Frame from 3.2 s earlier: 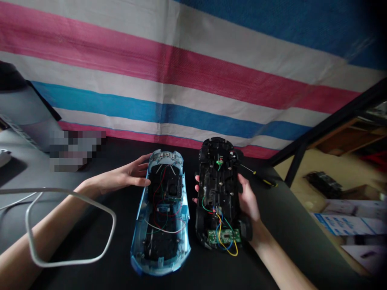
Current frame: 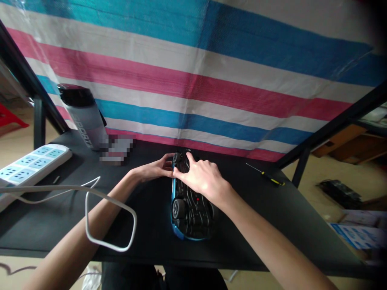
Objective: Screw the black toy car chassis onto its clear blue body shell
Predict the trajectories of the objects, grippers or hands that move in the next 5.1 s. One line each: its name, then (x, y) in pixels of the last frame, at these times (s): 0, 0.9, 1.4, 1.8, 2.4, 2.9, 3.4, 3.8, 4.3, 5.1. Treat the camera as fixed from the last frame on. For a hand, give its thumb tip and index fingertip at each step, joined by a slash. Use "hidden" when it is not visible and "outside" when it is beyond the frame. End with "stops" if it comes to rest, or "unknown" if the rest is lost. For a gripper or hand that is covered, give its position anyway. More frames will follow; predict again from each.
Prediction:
black-handled screwdriver: hidden hidden (221, 184) (221, 184) (221, 184) hidden hidden hidden (215, 186) (221, 167)
left hand: (176, 176)/(181, 155) (175, 169)/(180, 156) stops

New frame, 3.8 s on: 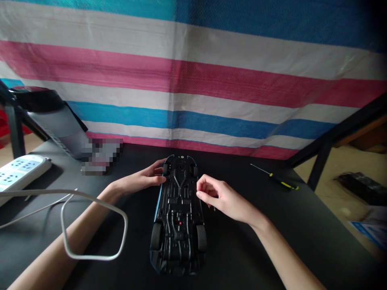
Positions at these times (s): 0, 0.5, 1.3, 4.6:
black-handled screwdriver: hidden (211, 195) (213, 178) (217, 187)
left hand: (165, 179)/(172, 160) (165, 179)/(172, 160) (165, 180)/(171, 160) (255, 268)/outside
right hand: (196, 195)/(201, 196) (206, 184)/(205, 177) (212, 182)/(221, 168) (215, 185)/(207, 177)

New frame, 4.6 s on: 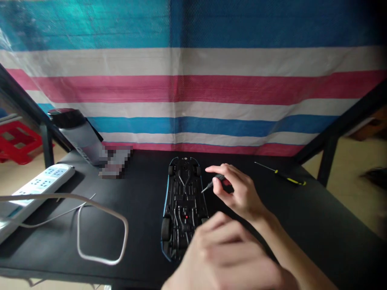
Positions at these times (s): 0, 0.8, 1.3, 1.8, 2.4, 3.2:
clear blue car body shell: (166, 201) (164, 211) (163, 217) (164, 219) (162, 221) (164, 217)
black-handled screwdriver: (216, 180) (210, 172) (208, 174) (209, 177) (208, 176) (209, 179)
left hand: (243, 237)/(259, 262) (193, 195)/(189, 196) (197, 198)/(195, 192) (197, 195)/(195, 195) (197, 201)/(195, 192) (198, 200)/(191, 192)
right hand: (215, 180)/(207, 173) (202, 175)/(199, 173) (205, 177)/(196, 172) (205, 181)/(198, 178) (205, 180)/(198, 176) (201, 178)/(196, 179)

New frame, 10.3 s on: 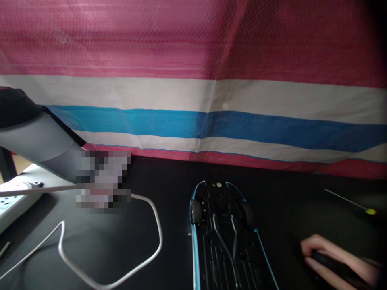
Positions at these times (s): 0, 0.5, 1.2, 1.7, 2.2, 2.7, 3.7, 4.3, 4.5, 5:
black toy car chassis: (229, 254) (229, 254) (224, 272) (222, 269) (222, 269) (222, 265) stops
clear blue car body shell: (195, 254) (195, 254) (185, 251) (184, 248) (184, 249) (185, 244) stops
black-handled screwdriver: hidden (356, 263) (345, 273) (346, 268) (344, 276) (355, 269) (342, 273) (358, 279) (352, 278) (341, 278)

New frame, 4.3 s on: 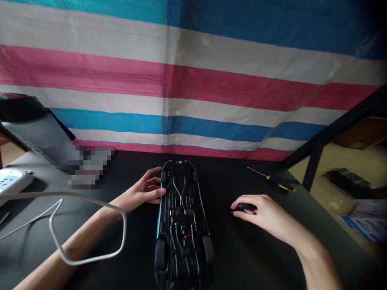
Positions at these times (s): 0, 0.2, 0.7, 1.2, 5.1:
black toy car chassis: (183, 220) (182, 220) (183, 220) (184, 221) (181, 199)
clear blue car body shell: (159, 217) (159, 217) (159, 217) (160, 219) (163, 200)
black-handled screwdriver: (244, 207) (242, 208) (237, 208) (227, 214) hidden
left hand: (164, 190)/(164, 169) (164, 190)/(164, 169) (165, 190)/(164, 169) (166, 191)/(165, 172) (161, 181)/(165, 174)
right hand: (233, 213)/(232, 211) (232, 212)/(231, 212) (231, 213)/(231, 215) (217, 233)/(218, 233) unknown

